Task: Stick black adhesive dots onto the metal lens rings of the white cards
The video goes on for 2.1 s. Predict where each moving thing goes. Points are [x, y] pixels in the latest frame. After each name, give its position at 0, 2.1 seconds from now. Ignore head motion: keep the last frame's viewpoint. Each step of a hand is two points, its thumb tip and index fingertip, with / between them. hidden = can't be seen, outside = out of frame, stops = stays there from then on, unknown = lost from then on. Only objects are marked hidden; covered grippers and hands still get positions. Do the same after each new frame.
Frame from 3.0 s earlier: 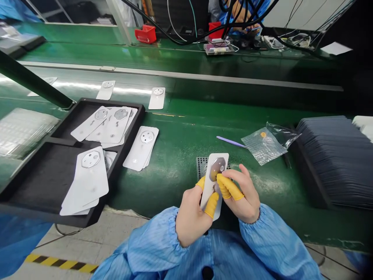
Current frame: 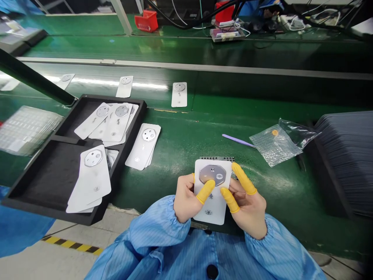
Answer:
white card with metal lens ring: [211, 191] [193, 133]
clear sheet of black adhesive dots: [217, 159] [220, 174]
right hand: [221, 190]/[235, 167] [226, 174]/[221, 168]

